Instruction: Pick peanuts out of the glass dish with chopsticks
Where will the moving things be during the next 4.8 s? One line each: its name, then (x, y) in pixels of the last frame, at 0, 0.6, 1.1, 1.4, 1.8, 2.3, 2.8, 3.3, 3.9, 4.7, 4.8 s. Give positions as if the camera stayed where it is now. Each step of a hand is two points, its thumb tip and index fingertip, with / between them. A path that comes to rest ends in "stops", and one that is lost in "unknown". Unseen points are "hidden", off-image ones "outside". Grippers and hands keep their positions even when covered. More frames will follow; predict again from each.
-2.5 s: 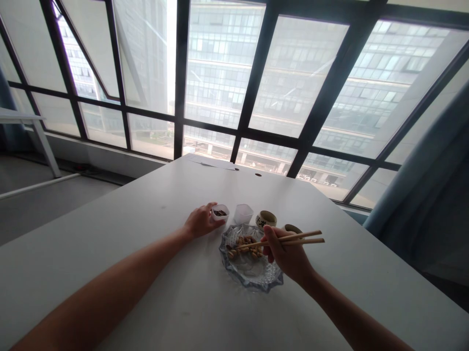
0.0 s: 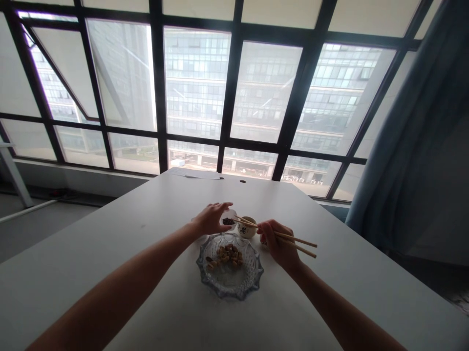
pair of wooden chopsticks: (276, 235) (261, 244) (265, 242) (264, 241) (264, 245) (279, 224) (271, 229) (258, 226) (261, 242) (260, 262) (259, 257)
sunflower seed: hidden hidden hidden hidden hidden (236, 223) (219, 228) hidden hidden hidden hidden
left hand: (230, 228)/(234, 205) (212, 217)/(208, 210) (201, 224)/(198, 218) (200, 225)/(198, 218) (200, 225)/(198, 218) (203, 234)/(198, 215) stops
right hand: (262, 223)/(259, 233) (247, 236)/(251, 254) (251, 230)/(253, 248) (250, 230)/(252, 249) (247, 236)/(250, 253) (281, 206)/(277, 221) (268, 211)/(259, 227) (249, 212)/(247, 228) (246, 233)/(249, 250) (236, 263)/(254, 277) (236, 256)/(250, 270)

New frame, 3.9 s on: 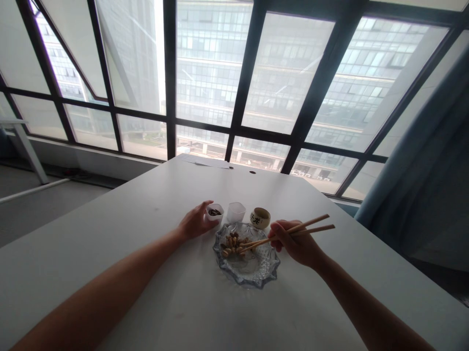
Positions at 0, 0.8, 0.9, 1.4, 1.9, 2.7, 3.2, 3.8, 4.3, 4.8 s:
pair of wooden chopsticks: (286, 235) (286, 255) (284, 250) (308, 264) (313, 285) (338, 255) (379, 240) (364, 241) (329, 261) (309, 258)
pale nut: hidden hidden hidden hidden hidden (275, 216) (300, 218) hidden hidden hidden
left hand: (216, 222)/(214, 203) (216, 222)/(214, 203) (216, 222)/(213, 203) (215, 221)/(213, 204) (215, 221)/(212, 204) (228, 208)/(222, 192) (291, 246)/(287, 223) (291, 248)/(287, 223) (248, 206)/(244, 201) (215, 207)/(212, 202)
right hand: (271, 225)/(270, 242) (260, 253)/(277, 269) (260, 247)/(273, 261) (300, 250)/(292, 258) (295, 269)/(289, 275) (326, 234)/(313, 240) (361, 223)/(348, 233) (344, 228)/(337, 240) (305, 253)/(306, 270) (286, 253)/(292, 270)

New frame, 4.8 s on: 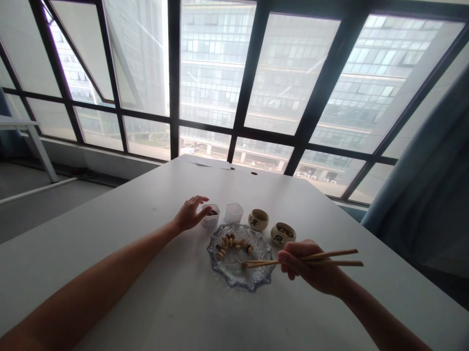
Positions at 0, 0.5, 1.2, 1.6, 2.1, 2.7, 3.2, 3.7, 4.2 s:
pair of wooden chopsticks: (302, 261) (295, 240) (325, 230) (333, 229) (321, 232) (309, 258) (304, 257) (299, 255) (297, 255)
peanut: (244, 266) (243, 235) (265, 209) (274, 210) hidden hidden hidden hidden hidden
left hand: (211, 207)/(209, 202) (213, 218)/(210, 204) (236, 213)/(231, 197) (265, 230)/(260, 213) (263, 234)/(262, 212) (246, 215)/(243, 204) (211, 209)/(207, 201) (211, 213)/(208, 205) (211, 213)/(208, 206)
right hand: (278, 255)/(284, 274) (291, 225)/(286, 237) (320, 212)/(310, 222) (327, 212)/(317, 222) (312, 219)/(304, 226) (282, 251)/(292, 270) unknown

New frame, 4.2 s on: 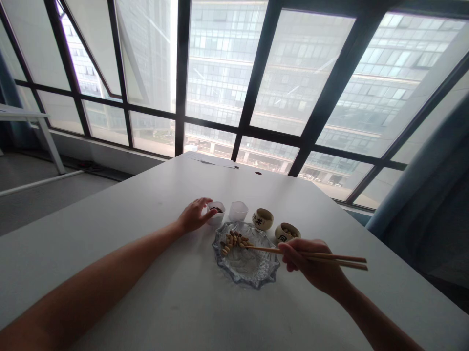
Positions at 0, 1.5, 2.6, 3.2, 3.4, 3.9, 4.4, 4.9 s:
pair of wooden chopsticks: (305, 254) (322, 236) (302, 230) (288, 233) (283, 236) (286, 238) (306, 263) (308, 266)
left hand: (216, 210)/(213, 203) (236, 215)/(234, 195) (241, 214)/(245, 197) (217, 202)/(214, 197) (212, 205)/(210, 201) (214, 209)/(212, 202) (218, 218)/(213, 202) (216, 220)/(211, 207)
right hand: (280, 248)/(282, 259) (304, 222)/(300, 230) (293, 214)/(282, 230) (276, 218)/(272, 235) (270, 222)/(267, 237) (272, 223)/(267, 237) (305, 248)/(294, 260) (310, 250)/(293, 259)

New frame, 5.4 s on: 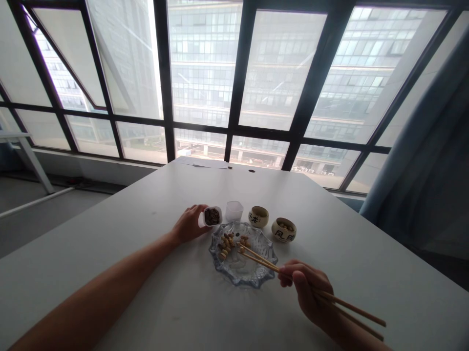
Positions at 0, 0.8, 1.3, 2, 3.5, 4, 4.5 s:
pair of wooden chopsticks: (308, 286) (347, 233) (335, 234) (305, 232) (275, 251) (271, 247) (295, 218)
peanut: (242, 249) (285, 212) hidden hidden hidden hidden hidden
sunflower seed: hidden hidden hidden hidden hidden (222, 251) (247, 214)
left hand: (210, 226)/(209, 209) (265, 219)/(260, 202) (268, 231)/(266, 210) (252, 210)/(246, 200) (214, 221)/(207, 205) stops
right hand: (295, 272)/(280, 276) (350, 216)/(328, 226) (333, 219)/(313, 226) (292, 218)/(287, 236) (256, 247)/(262, 263) (256, 243)/(258, 258) (290, 203)/(286, 215)

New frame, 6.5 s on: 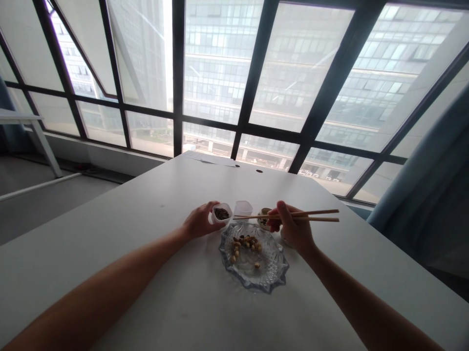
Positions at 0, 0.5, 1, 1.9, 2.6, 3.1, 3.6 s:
pair of wooden chopsticks: (286, 216) (290, 244) (301, 238) (308, 228) (318, 223) (306, 234) (304, 240)
translucent plastic cup of dark beans: (243, 212) (243, 212) (243, 212) (243, 212) (247, 209) (254, 208) (245, 211)
small dark bean: hidden (242, 238) (242, 232) (249, 225) (263, 206) hidden hidden
left hand: (223, 224)/(220, 205) (223, 221)/(216, 202) (222, 221)/(215, 202) (222, 221)/(217, 202) (248, 215)/(253, 195) (254, 218)/(262, 197) (250, 214)/(247, 196)
right hand: (279, 202)/(270, 216) (269, 237)/(275, 252) (279, 227)/(279, 239) (295, 212)/(289, 223) (307, 207)/(298, 217) (289, 224)/(283, 228) (292, 222)/(292, 245)

